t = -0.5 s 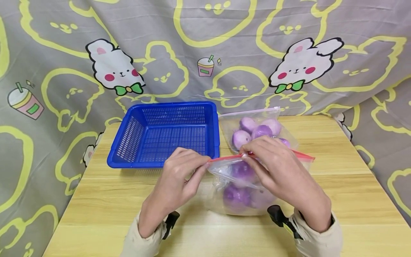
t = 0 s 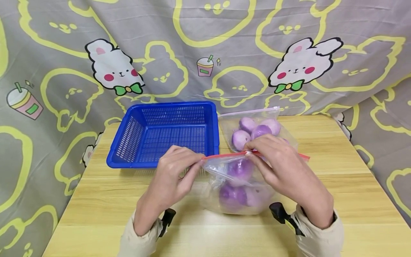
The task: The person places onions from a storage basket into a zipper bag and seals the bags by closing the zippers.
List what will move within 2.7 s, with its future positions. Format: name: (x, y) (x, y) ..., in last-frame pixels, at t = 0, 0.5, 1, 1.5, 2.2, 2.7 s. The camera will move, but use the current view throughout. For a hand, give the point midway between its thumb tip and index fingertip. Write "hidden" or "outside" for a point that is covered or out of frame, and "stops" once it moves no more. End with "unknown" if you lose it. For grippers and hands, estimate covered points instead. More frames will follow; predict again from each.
clear red-zipper bag of onions: (241, 183) (240, 182) (240, 180) (237, 176) (240, 174) (248, 171)
left hand: (205, 162) (200, 159) (196, 155) (188, 150) (186, 147) (194, 147)
right hand: (246, 155) (254, 153) (263, 154) (267, 153) (288, 150) (303, 144)

